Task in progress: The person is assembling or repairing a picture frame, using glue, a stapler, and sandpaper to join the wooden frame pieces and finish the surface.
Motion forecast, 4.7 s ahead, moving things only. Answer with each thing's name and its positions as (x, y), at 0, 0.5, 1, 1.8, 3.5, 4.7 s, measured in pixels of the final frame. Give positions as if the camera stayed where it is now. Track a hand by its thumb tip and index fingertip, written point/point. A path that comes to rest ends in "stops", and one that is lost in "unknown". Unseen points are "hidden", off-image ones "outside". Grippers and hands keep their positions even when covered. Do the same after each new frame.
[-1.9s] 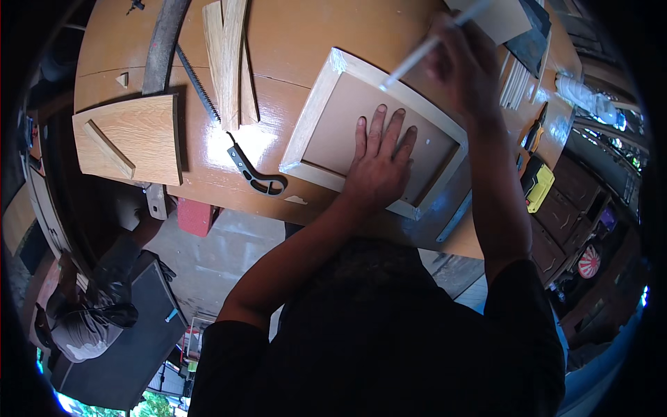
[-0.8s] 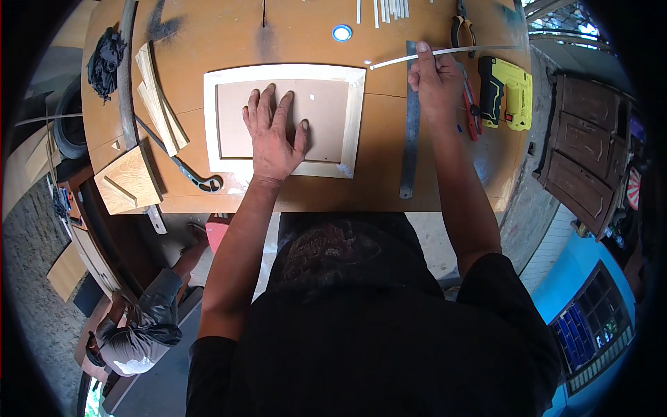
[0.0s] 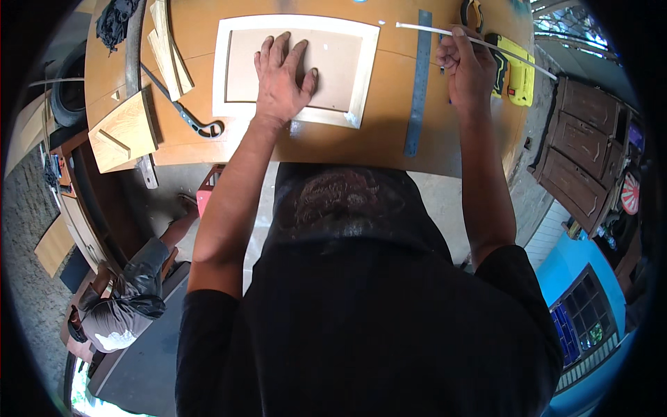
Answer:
thin white glue stick: (477, 41) (447, 127) (437, 89) (452, 110) (386, 149) hidden
left hand: (313, 72)/(306, 43) (304, 109)/(303, 85) (312, 133)/(309, 112) (318, 127)/(314, 105) unknown
right hand: (459, 31)/(451, 31) (436, 123)/(430, 117) (443, 85)/(430, 83) (422, 101)/(412, 103) (400, 143)/(374, 127) unknown

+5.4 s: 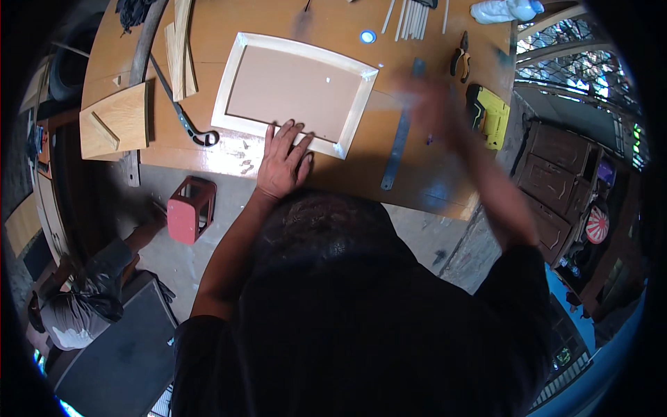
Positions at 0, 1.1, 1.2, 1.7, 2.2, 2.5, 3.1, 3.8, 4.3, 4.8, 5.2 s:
thin white glue stick: (404, 101) (338, 182) (339, 184) (364, 148) (422, 91) (533, 56) (505, 14) (524, 113) (521, 186) (499, 188) (462, 144)
plastic bottle of white glue: (504, 10) (504, 10) (504, 10) (504, 10) (504, 10) (504, 10) (504, 10) (501, 8) (515, 48) (521, 58) (521, 58)
left hand: (305, 158)/(309, 136) (307, 156)/(310, 135) (307, 155)/(310, 134) (307, 157)/(309, 136) (312, 154)/(316, 130) (293, 156)/(293, 131) (358, 69)/(362, 36) (491, 24)/outside (508, 62)/(500, 40) (470, 73)/(471, 50) (407, 146)/(402, 146)
right hand: (419, 106)/(403, 82) (342, 184)/(334, 150) (345, 185)/(336, 154) (373, 154)/(364, 129) (401, 96)/(391, 82) (522, 58)/(527, 40) (515, 28)/(521, 5) (547, 82)/(543, 65) (527, 177)/(521, 163) (496, 162)/(499, 154) (459, 127)/(473, 104)

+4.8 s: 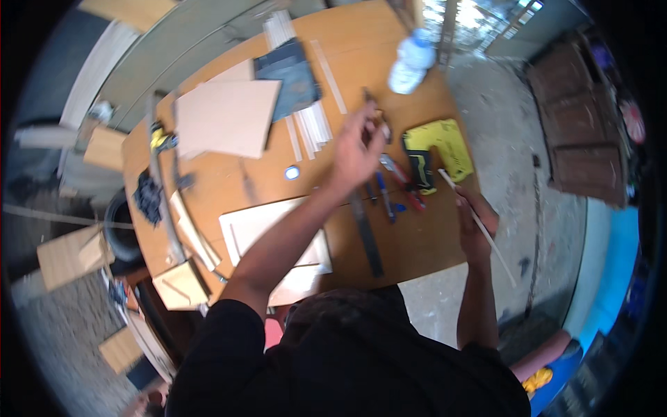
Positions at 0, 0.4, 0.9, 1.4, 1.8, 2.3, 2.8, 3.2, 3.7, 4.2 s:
thin white glue stick: (477, 222) (400, 220) (352, 218) (376, 217) (333, 237) (188, 255) (161, 288) (154, 314) (206, 289) (399, 237)
dark gray rag: (148, 197) (148, 197) (148, 197) (148, 197) (148, 197) (148, 201) (147, 260) (164, 272) (134, 239) (156, 209)
left hand: (385, 131)/(372, 108) (361, 244)/(366, 240) (373, 258)/(379, 268) (302, 233)/(299, 222) (181, 221)/(166, 225) (145, 213)/(143, 204) (136, 254)/(133, 248) (153, 267)/(158, 248) (108, 239)/(115, 227) (143, 230)/(140, 232)
right hand: (459, 199)/(461, 186) (395, 201)/(390, 173) (376, 207)/(385, 175) (383, 220)/(387, 186) (358, 242)/(352, 215) (216, 264)/(213, 245) (177, 280)/(169, 268) (175, 325)/(168, 283) (227, 303)/(226, 293) (396, 239)/(399, 232)

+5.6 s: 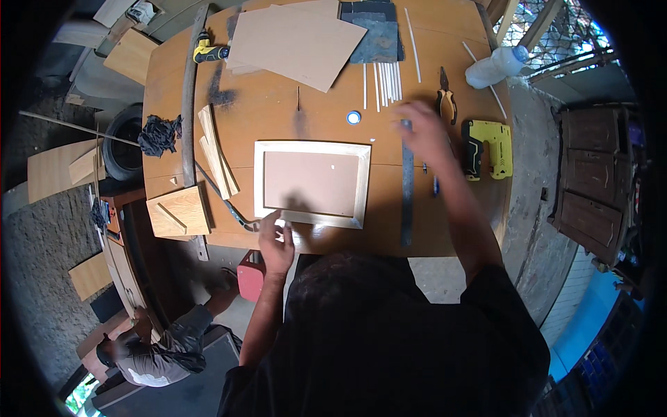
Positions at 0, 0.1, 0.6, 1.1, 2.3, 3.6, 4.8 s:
blue bottle cap: (353, 118) (353, 118) (375, 91) (523, 51) (532, 57) hidden hidden
dark gray rag: (159, 134) (159, 134) (159, 134) (159, 134) (159, 134) (212, 260) (328, 182)
left hand: (286, 224)/(280, 210) (294, 224)/(289, 210) (278, 248)/(272, 238) (276, 243)/(270, 233) (261, 230)/(254, 221) (182, 243)/(217, 205) (324, 194)/(332, 167)
right hand: (403, 122)/(402, 109) (368, 128)/(359, 115) (381, 96)/(377, 83) (521, 56)/(529, 54) (525, 49)/(530, 43) (290, 240)/(286, 220) (336, 174)/(349, 161)

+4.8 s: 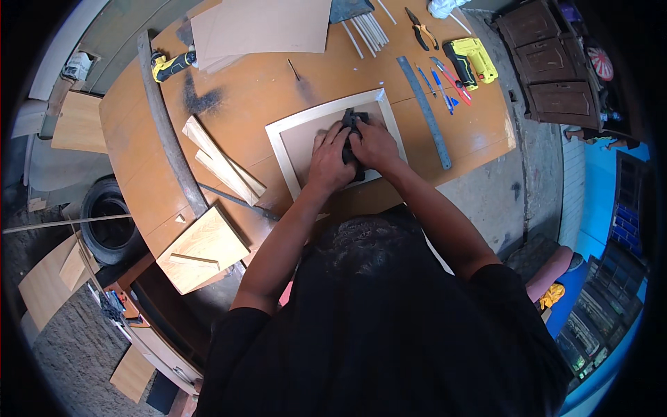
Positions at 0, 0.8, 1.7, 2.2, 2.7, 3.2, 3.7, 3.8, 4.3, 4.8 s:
dark gray rag: (354, 141) (368, 222) (460, 182) (444, 183) (446, 182) (446, 184) (395, 169) (391, 168) (393, 168) (409, 180)
left hand: (351, 157)/(347, 129) (327, 242)/(342, 216) (439, 191)/(432, 172) (373, 177)/(361, 161) unknown
right hand: (353, 133)/(357, 119) (396, 179)/(379, 169) (455, 155)/(449, 146) (407, 148)/(392, 147) (410, 151)/(393, 150) (418, 159)/(406, 158) (403, 183)/(388, 167) (401, 183)/(385, 167) (398, 182)/(386, 161) (414, 188)/(403, 170)

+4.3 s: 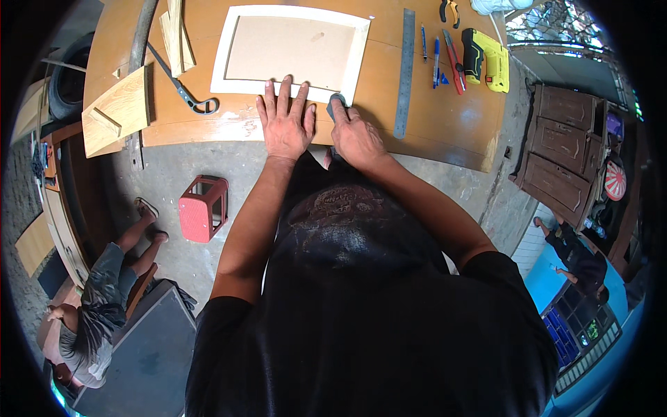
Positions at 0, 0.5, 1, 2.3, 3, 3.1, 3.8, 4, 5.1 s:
dark gray rag: (337, 104) (348, 124) (377, 156) (426, 152) (390, 123) (391, 120) (391, 121) (393, 119) (389, 111)
right hand: (337, 127)/(337, 100) (351, 142)/(350, 119) (383, 163)/(375, 155) (444, 148)/(437, 134) (371, 42)/(368, 31) (371, 43)/(366, 31) (368, 51)/(358, 41) (381, 37)/(376, 27) (364, 28)/(363, 23)

